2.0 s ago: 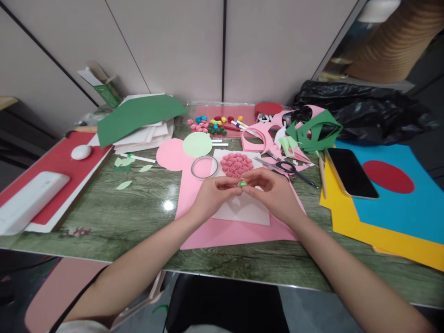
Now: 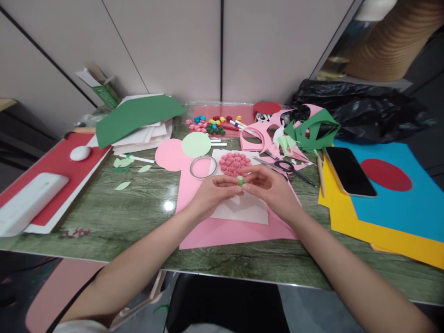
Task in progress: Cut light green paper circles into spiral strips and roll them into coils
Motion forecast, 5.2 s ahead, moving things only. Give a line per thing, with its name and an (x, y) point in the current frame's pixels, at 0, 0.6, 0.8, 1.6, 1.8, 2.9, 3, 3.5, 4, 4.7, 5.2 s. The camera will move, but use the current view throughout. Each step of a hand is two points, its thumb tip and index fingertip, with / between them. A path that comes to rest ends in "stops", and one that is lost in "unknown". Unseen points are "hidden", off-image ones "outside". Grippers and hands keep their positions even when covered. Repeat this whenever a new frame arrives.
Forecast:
light green paper coil: (241, 181) (240, 185) (240, 184) (239, 184) (241, 181) (243, 185) (244, 186) (243, 187) (242, 186) (243, 190) (245, 193)
left hand: (244, 189)/(240, 183) (238, 193)/(240, 189) (239, 192)/(241, 186) (234, 190)/(241, 186) (239, 189)/(240, 182) (238, 190)/(243, 185) (238, 191)/(243, 186) (235, 190)/(242, 186) (236, 190)/(243, 185) (238, 193)/(243, 187) (240, 196)/(246, 189)
right hand: (243, 186)/(241, 174) (246, 189)/(236, 180) (246, 188)/(237, 178) (246, 188)/(235, 176) (247, 186)/(243, 167) (250, 186)/(245, 175) (250, 187)/(247, 177) (249, 188)/(240, 185) (249, 188)/(244, 179) (251, 190)/(250, 187) (253, 191)/(253, 191)

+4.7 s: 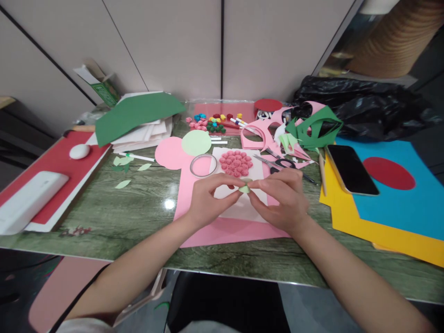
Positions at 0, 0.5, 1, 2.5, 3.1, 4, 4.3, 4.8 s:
left hand: (239, 191)/(244, 185) (240, 194)/(247, 188) (239, 194)/(248, 188) (248, 203)/(245, 193) (249, 204)/(247, 195) (248, 200)/(245, 191) stops
right hand: (252, 188)/(251, 185) (254, 189)/(255, 190) (253, 189)/(251, 191) (251, 194)/(248, 186) (252, 197)/(252, 194) (248, 187)/(251, 193) stops

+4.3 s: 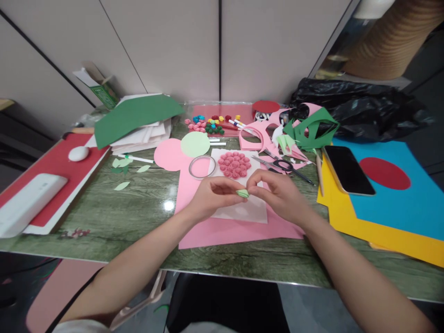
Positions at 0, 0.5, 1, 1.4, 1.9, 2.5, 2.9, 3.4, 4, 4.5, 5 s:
light green paper coil: (243, 193) (242, 195) (244, 198) (242, 196) (239, 184) (238, 176) (238, 178) (240, 174) (237, 179) stops
left hand: (243, 201)/(242, 190) (243, 202)/(241, 191) (243, 205)/(242, 195) (244, 200)/(243, 195) (235, 186)/(241, 183) (230, 184)/(239, 176) (231, 186)/(240, 176) (232, 179)/(232, 166) (235, 177)/(233, 179) (234, 179)/(234, 178) (234, 181)/(235, 179)
right hand: (247, 188)/(251, 195) (247, 186)/(251, 195) (248, 185)/(252, 194) (290, 150)/(286, 156) (295, 149)/(296, 141) (244, 178)/(240, 177) (248, 180)/(243, 177) (248, 177)/(245, 177) (246, 180)/(242, 173) (245, 179)/(242, 175) (246, 179)/(240, 171)

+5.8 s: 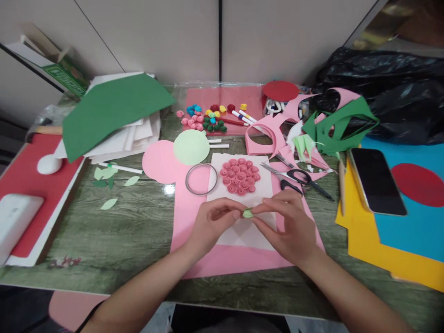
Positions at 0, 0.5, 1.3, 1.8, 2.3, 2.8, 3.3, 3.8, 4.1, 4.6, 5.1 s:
left hand: (243, 213)/(245, 211) (250, 221)/(246, 212) (250, 222)/(246, 215) (243, 210)/(237, 210) (247, 216)/(244, 211) (238, 211)/(241, 204) (236, 214)/(240, 203) (248, 219)/(241, 206) (244, 213)/(237, 203) stops
right hand: (256, 212)/(257, 199) (254, 213)/(260, 192) (250, 216)/(256, 192) (246, 214)/(247, 196) (245, 217)/(245, 197) (246, 210)/(239, 200) (247, 209)/(242, 201) (246, 211)/(241, 204) (251, 203)/(239, 204) (251, 204)/(239, 206) (249, 207)/(238, 204)

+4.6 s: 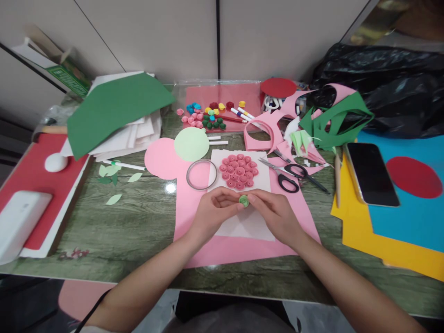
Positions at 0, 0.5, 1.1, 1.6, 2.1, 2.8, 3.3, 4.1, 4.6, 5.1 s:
left hand: (245, 207)/(238, 199) (244, 206)/(237, 198) (241, 207)/(237, 198) (232, 217)/(234, 198) (233, 215)/(235, 198) (241, 202)/(234, 196) (242, 206)/(234, 198) (243, 208)/(235, 199) (246, 209)/(237, 202) (243, 206)/(238, 197)
right hand: (249, 196)/(237, 199) (247, 199)/(236, 197) (244, 201)/(235, 194) (247, 206)/(237, 200) (248, 206)/(237, 198) (248, 195)/(235, 198) (245, 204)/(233, 194) (242, 205)/(233, 198) stops

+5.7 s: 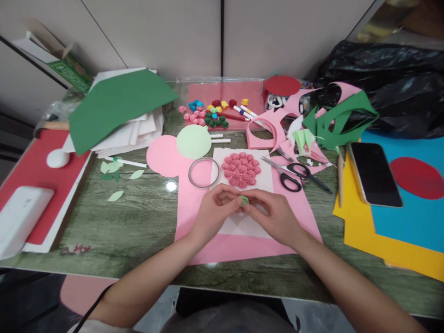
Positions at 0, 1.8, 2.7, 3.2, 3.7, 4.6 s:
light green paper coil: (244, 201) (235, 189) (235, 190) (231, 189) (234, 188) (238, 192)
wooden stick tool: (341, 178) (341, 178) (341, 178) (341, 178) (348, 168) (286, 221)
left hand: (244, 199)/(239, 195) (236, 193)/(230, 187) (238, 196)/(233, 187) (237, 195)/(232, 186) (235, 194)/(232, 184) (241, 197)/(237, 188)
right hand: (244, 205)/(237, 198) (323, 165)/(319, 161) unknown

